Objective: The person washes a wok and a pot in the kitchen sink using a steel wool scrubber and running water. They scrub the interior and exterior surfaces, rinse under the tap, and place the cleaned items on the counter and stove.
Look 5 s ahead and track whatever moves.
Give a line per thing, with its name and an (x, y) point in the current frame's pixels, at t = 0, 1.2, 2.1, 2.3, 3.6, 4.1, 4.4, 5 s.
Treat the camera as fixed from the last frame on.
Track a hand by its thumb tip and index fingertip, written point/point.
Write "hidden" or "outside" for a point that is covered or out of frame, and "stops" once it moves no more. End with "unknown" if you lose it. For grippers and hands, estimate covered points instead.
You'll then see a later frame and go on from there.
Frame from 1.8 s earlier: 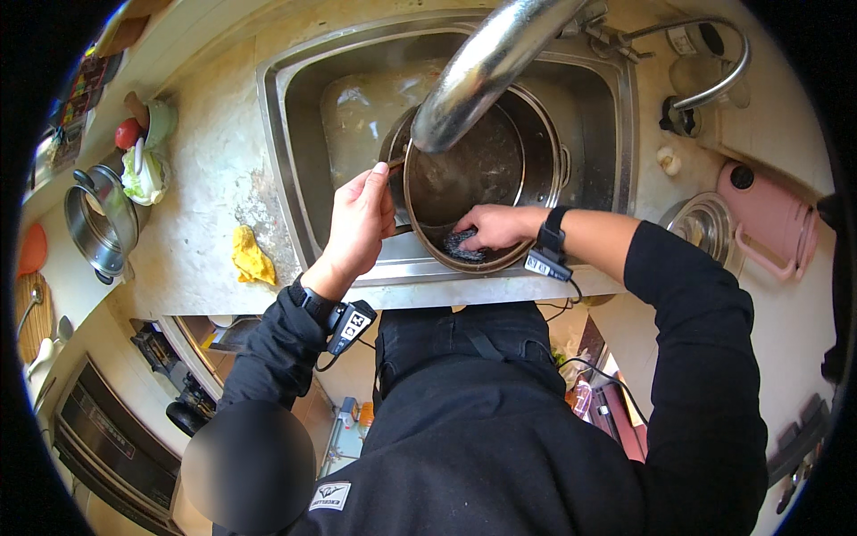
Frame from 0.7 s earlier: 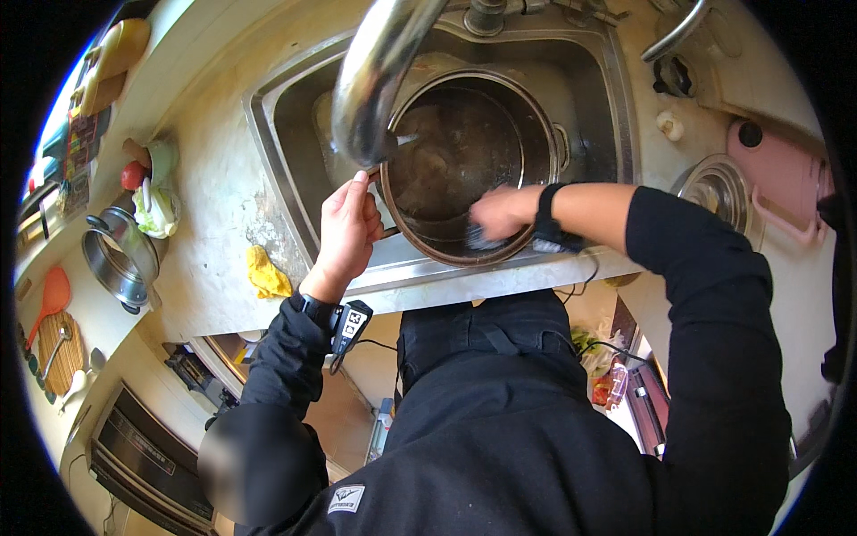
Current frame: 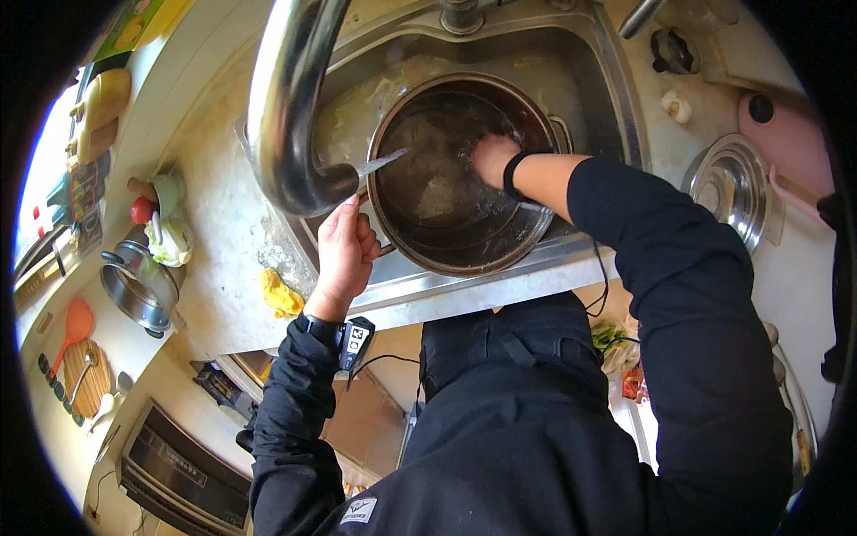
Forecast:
steel wool scrubber: hidden hidden hidden hidden (477, 136) (492, 86) (401, 210) (429, 224)
left hand: (352, 196)/(357, 218) (355, 200)/(364, 217) (358, 195)/(365, 214) (368, 189)/(382, 199) (367, 186)/(378, 195) (364, 191)/(376, 202) (359, 194)/(366, 212) (360, 194)/(367, 211)
right hand: (484, 167)/(481, 161) (412, 169)/(404, 159) (514, 198)/(506, 191) (505, 135)/(503, 127) (490, 161)/(485, 155) (506, 106)/(503, 84) (417, 206)/(401, 198) (450, 104)/(445, 100)

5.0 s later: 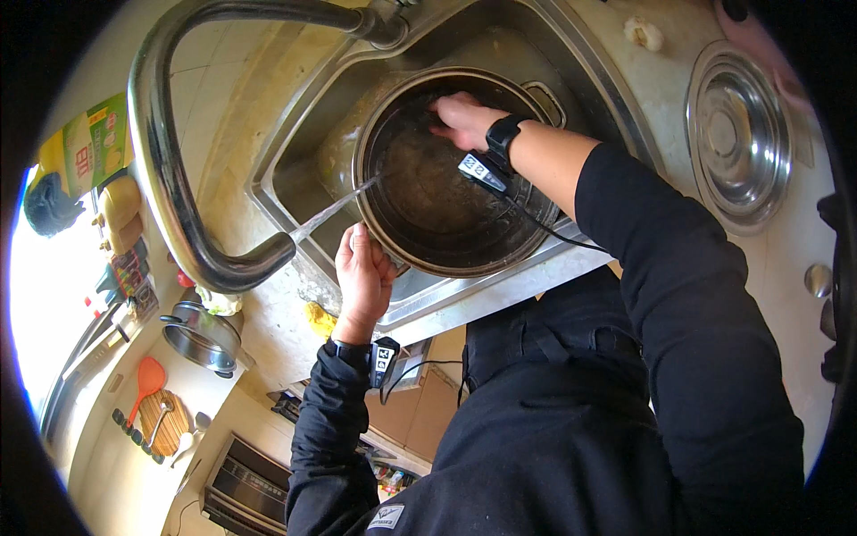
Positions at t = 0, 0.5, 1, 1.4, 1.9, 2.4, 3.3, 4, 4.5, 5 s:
large steel pot with two handles: (458, 172) (457, 174) (449, 179) (445, 181) (440, 184) (421, 187) (333, 257) (286, 338) (294, 367) (399, 243)
steel wool scrubber: (438, 233) (462, 236) (490, 223) (512, 214) (525, 206) (511, 178) (432, 184) hidden hidden (542, 179)
left hand: (359, 224)/(370, 238) (356, 226)/(370, 234) (359, 232)/(372, 237) (360, 236)/(372, 237) (359, 241)/(372, 241) (338, 240)/(352, 239) (215, 302)/(220, 311) (120, 352)/(121, 310) (133, 386)/(125, 353) (278, 278)/(279, 274)
right hand: (429, 110)/(425, 108) (465, 223)/(466, 217) (399, 143)/(396, 144) (510, 228)/(513, 217) (530, 222)/(524, 215) (519, 173)/(510, 171) (418, 171)/(413, 178) (368, 284)/(371, 292) (365, 283)/(368, 296) (533, 154)/(523, 161)

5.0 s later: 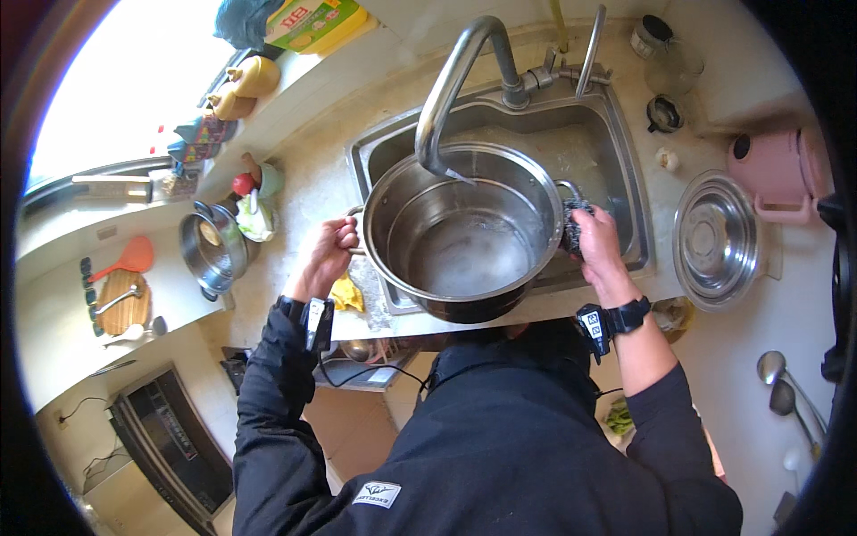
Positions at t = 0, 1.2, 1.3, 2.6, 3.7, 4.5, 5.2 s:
large steel pot with two handles: (462, 230) (565, 193) (559, 193) (464, 199) (451, 203) (467, 222) (459, 221)
steel wool scrubber: (573, 228) (690, 250) (685, 246) (430, 224) (439, 274) (449, 277) (500, 270)
left hand: (346, 217)/(351, 214) (465, 171)/(465, 178) (460, 175)/(463, 182) (381, 232)/(385, 213) (371, 230)/(376, 213) (384, 242)/(392, 226) (389, 244)/(393, 226)
right hand: (574, 209)/(565, 213) (689, 227)/(699, 215) (685, 223)/(696, 212) (427, 231)/(427, 221) (450, 279)/(435, 264) (455, 285)/(445, 272) (503, 257)/(495, 257)

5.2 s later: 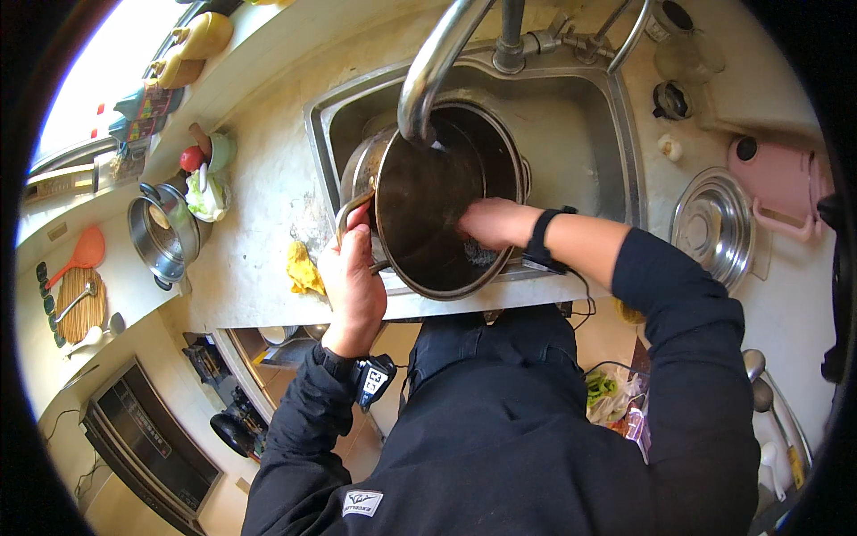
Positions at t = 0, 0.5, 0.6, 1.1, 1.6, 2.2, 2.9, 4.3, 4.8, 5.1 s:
large steel pot with two handles: (442, 200) (453, 201) (452, 193) (454, 185) (462, 191) (465, 185) stops
steel wool scrubber: (478, 248) (452, 132) (460, 139) (487, 184) (470, 134) (441, 165) (433, 230) (472, 158) (467, 255) (459, 260)
left hand: (358, 227)/(363, 204) (356, 232)/(363, 211) (355, 227)/(362, 204) (365, 210)/(374, 189) (364, 227)/(372, 200) (368, 220)/(373, 193) (383, 213)/(387, 192) (369, 179)/(376, 208) stops
right hand: (483, 234)/(473, 234) (479, 168)/(474, 162) (484, 165)/(477, 161) (496, 189)/(490, 186) (464, 153)/(458, 145) (453, 190)/(440, 183) (425, 220)/(420, 207) (478, 179)/(476, 176) (477, 248)/(468, 237) (480, 252)/(466, 248)

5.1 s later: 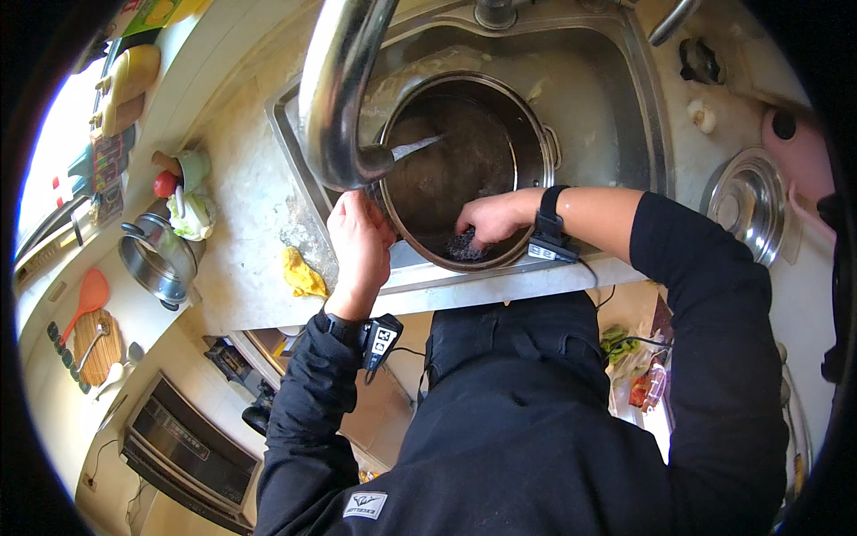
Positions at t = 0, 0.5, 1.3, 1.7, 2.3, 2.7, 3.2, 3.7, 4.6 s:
steel wool scrubber: (463, 245) (502, 203) (445, 146) hidden hidden hidden hidden (490, 143) (493, 94)
left hand: (350, 181)/(364, 211) (354, 184)/(366, 214) (349, 189)/(365, 218) (353, 189)/(369, 221) (355, 192)/(371, 223) (358, 194)/(370, 227) (359, 195)/(373, 228) (361, 197)/(371, 231) (366, 196)/(375, 229)
right hand: (486, 235)/(470, 230) (517, 199)/(514, 192) (449, 164)/(443, 155) (463, 227)/(468, 228) (413, 143)/(419, 131) (482, 213)/(483, 213) (412, 197)/(407, 196) (504, 166)/(504, 163) (506, 125)/(499, 119)

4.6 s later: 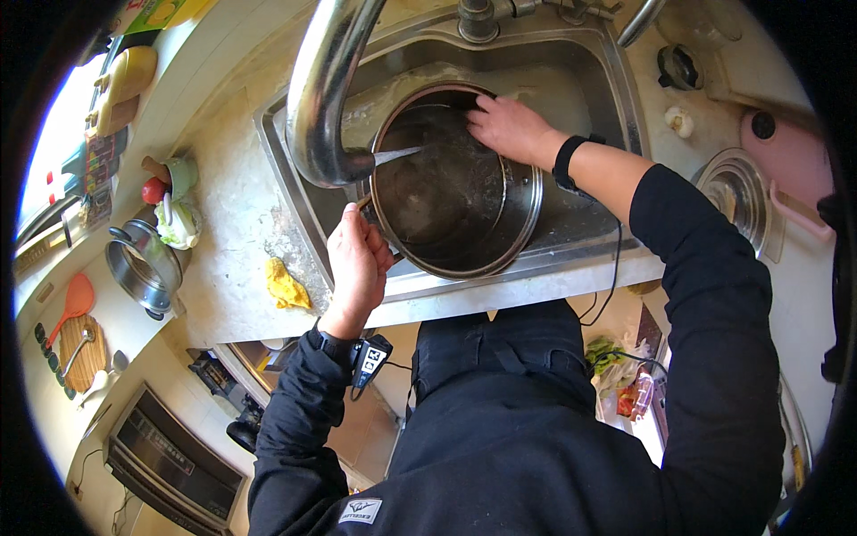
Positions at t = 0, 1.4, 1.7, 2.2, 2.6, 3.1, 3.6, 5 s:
large steel pot with two handles: (455, 181) (466, 181) (469, 179) (471, 178) (472, 179) (467, 177) stops
steel wool scrubber: (475, 107) (524, 205) (522, 208) hidden hidden hidden hidden (515, 133)
right hand: (488, 138)/(482, 131) (527, 191)/(522, 192) (535, 195)/(532, 193) (492, 167)/(488, 165) (418, 231)/(418, 234) (438, 202)/(433, 194) (434, 246)/(437, 250) (523, 161)/(525, 157)

